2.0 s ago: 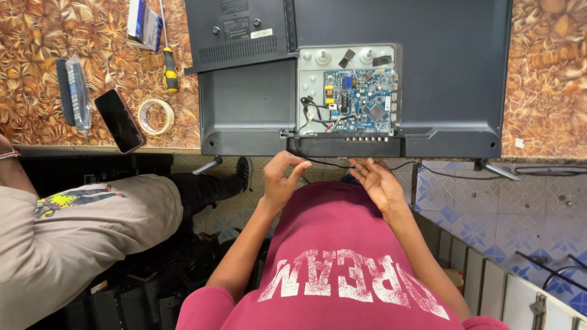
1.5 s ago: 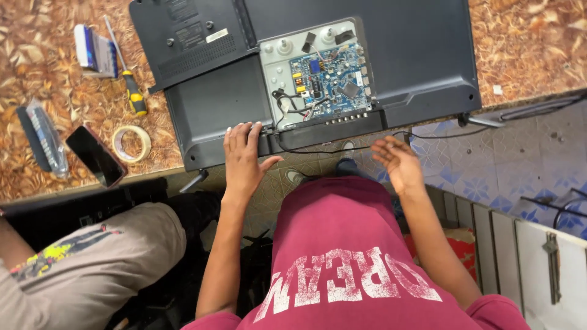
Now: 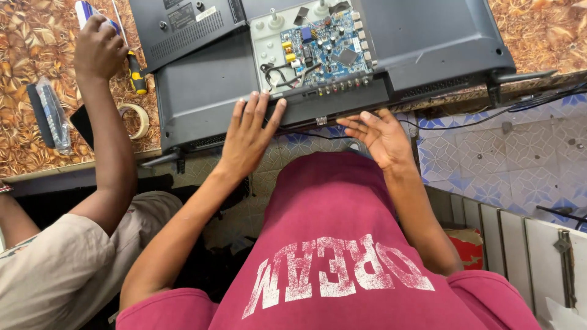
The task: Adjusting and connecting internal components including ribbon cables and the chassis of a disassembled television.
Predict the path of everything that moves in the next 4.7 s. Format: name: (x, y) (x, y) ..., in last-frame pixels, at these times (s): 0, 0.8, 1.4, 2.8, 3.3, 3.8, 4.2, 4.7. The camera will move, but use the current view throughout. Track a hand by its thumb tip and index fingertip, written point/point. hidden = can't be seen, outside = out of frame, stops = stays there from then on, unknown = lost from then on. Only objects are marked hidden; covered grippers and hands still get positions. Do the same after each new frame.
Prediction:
flat-screen television: (326, 50) (273, 83) (237, 65) hidden (252, 93) (314, 52) (314, 47) (314, 44)
long black TV bottom cover with feet: (335, 101) (314, 102) (292, 103) hidden (302, 119) (324, 116) (322, 122) (317, 117)
left hand: (265, 124)/(284, 102) (261, 129)/(277, 101) (258, 134)/(274, 111) unknown
right hand: (364, 115)/(368, 112) (375, 123)/(370, 109) (372, 116)/(350, 93) unknown

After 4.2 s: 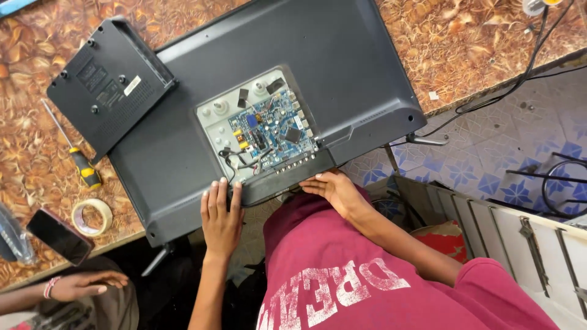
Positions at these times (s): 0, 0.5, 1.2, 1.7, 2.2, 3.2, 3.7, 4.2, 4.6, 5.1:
flat-screen television: (261, 105) (261, 101) (258, 97) (252, 96) (253, 89) (273, 89) (276, 93) (266, 98) (255, 112) (255, 112)
long black TV bottom cover with feet: (286, 178) (280, 174) (280, 173) (279, 174) (281, 167) (285, 168) (288, 168) (282, 173) (280, 171) (277, 174)
black power cord: (449, 121) (449, 121) (449, 121) (449, 121) (509, 94) hidden hidden (457, 112) stops
left hand: (244, 209)/(239, 184) (239, 194)/(232, 175) (239, 198)/(230, 172) (241, 205)/(224, 168) (247, 192)/(211, 161) (245, 195)/(216, 164) (248, 194)/(219, 166) (243, 200)/(211, 171) (229, 208)/(203, 178) (225, 207)/(203, 186)
right hand: (317, 178)/(312, 173) (312, 172)/(305, 172) (313, 170)/(315, 173) (410, 160)/(396, 160) outside unknown

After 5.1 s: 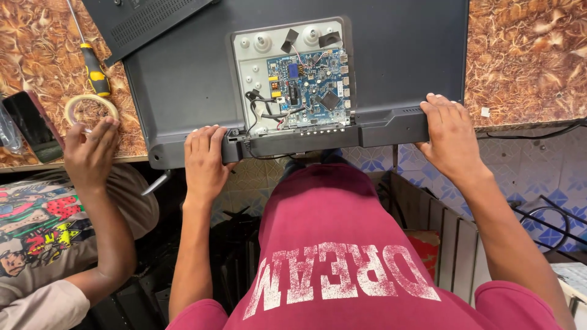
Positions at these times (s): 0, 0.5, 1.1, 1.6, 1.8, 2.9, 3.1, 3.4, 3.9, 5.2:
right hand: (419, 143)/(424, 105) (419, 143)/(423, 108) (403, 145)/(415, 102) (418, 138)/(417, 110) (424, 135)/(416, 111) (419, 137)/(417, 110) (420, 138)/(418, 110) (418, 139)/(417, 110) (412, 142)/(413, 110) (381, 148)/(386, 115)

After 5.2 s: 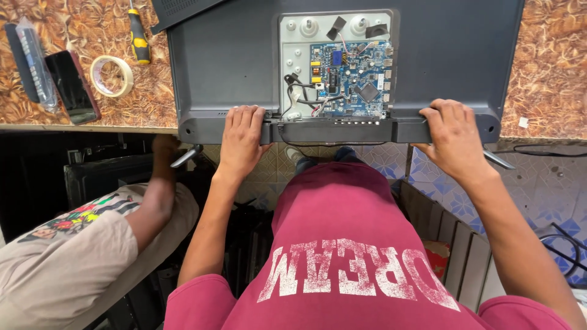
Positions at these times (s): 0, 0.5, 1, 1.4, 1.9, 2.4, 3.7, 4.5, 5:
long black TV bottom cover with feet: (338, 130) (337, 130) (338, 129) (338, 132) (339, 130) (339, 131) (341, 132) (338, 149) (349, 140)
left hand: (271, 144)/(263, 110) (267, 144)/(265, 109) (265, 146)/(265, 110) (253, 143)/(245, 103) (246, 145)/(236, 115) (246, 147)/(236, 116) (243, 150)/(237, 116) (241, 157)/(240, 122) (242, 152)/(238, 117)
right hand: (415, 144)/(426, 110) (412, 138)/(420, 116) (412, 139)/(421, 118) (418, 142)/(422, 117) (422, 145)/(422, 115) (418, 143)/(422, 116) (427, 146)/(434, 110) (423, 173)/(432, 139) (439, 162)/(447, 119)

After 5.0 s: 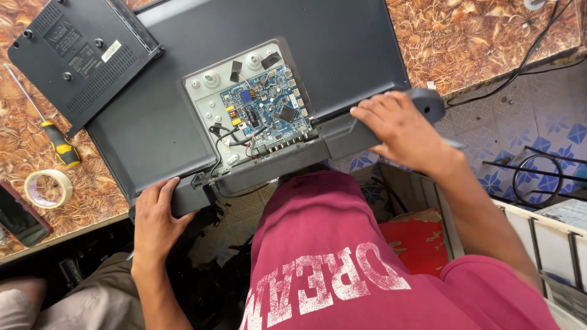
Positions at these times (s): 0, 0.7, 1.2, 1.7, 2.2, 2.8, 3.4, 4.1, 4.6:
long black TV bottom cover with feet: (280, 161) (242, 122) (235, 120) stops
left hand: (194, 208)/(176, 179) (165, 181)/(144, 147) (160, 174)/(136, 145) (187, 173)/(174, 171) (256, 182)/(253, 176) (274, 173)/(273, 152) (322, 167)/(326, 151) (326, 172)/(331, 159) (328, 166)/(333, 145)
right hand: (367, 150)/(353, 113) (333, 102)/(315, 62) (324, 96)/(307, 58) (304, 164)/(305, 159) (301, 177)/(298, 175) (312, 169)/(310, 166) (355, 114)/(361, 113) (353, 117)/(357, 120) (356, 119)/(360, 121)

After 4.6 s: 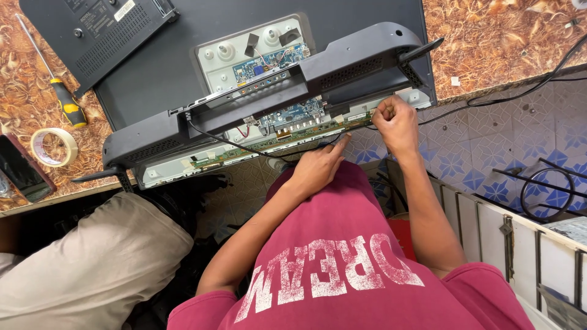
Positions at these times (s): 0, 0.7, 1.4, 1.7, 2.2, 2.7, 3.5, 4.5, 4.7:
left hand: (341, 158)/(349, 137) (342, 160)/(348, 137) (345, 157)/(349, 145) (344, 156)/(348, 145) (345, 157)/(347, 147) stops
right hand: (376, 113)/(380, 115) (383, 114)/(383, 115) (396, 104)/(395, 102) (392, 101)/(394, 100) (386, 110)/(393, 108) (383, 115)/(386, 115) (384, 117)/(385, 118) (383, 120)/(386, 122) (382, 124)/(386, 124)

